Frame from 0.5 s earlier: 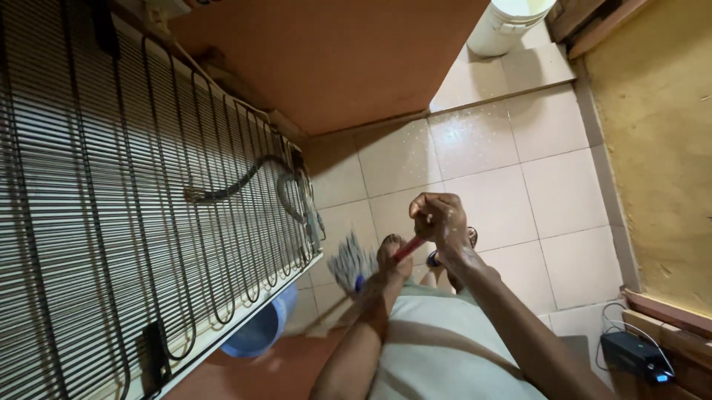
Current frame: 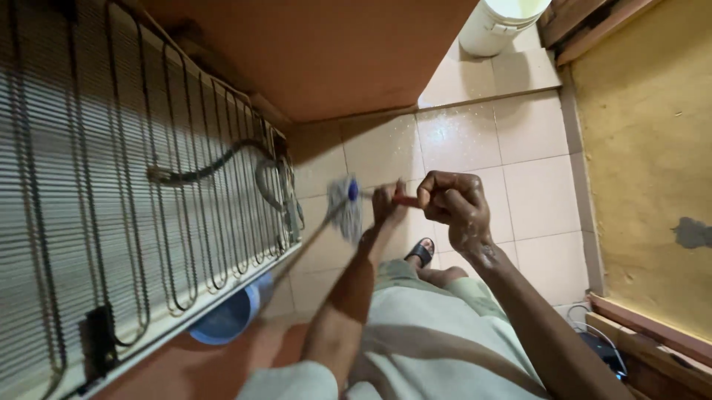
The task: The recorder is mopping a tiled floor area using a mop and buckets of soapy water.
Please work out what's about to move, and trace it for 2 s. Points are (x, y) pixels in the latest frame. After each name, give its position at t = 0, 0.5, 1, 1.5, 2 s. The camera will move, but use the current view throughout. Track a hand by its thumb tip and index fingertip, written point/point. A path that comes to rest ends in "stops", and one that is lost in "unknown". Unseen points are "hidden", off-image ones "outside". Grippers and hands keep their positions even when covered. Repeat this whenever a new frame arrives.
string mop with red handle: (363, 194) (370, 224) (386, 199) (464, 171) (542, 227)
left hand: (402, 183)/(399, 202) (412, 197)/(408, 212) (429, 184)/(421, 194) (500, 209)/(476, 215) (631, 392)/(591, 369)
right hand: (443, 198)/(426, 205) (450, 168)/(433, 183) (488, 165)/(468, 178) (557, 205)/(532, 196) (531, 289)/(532, 276)

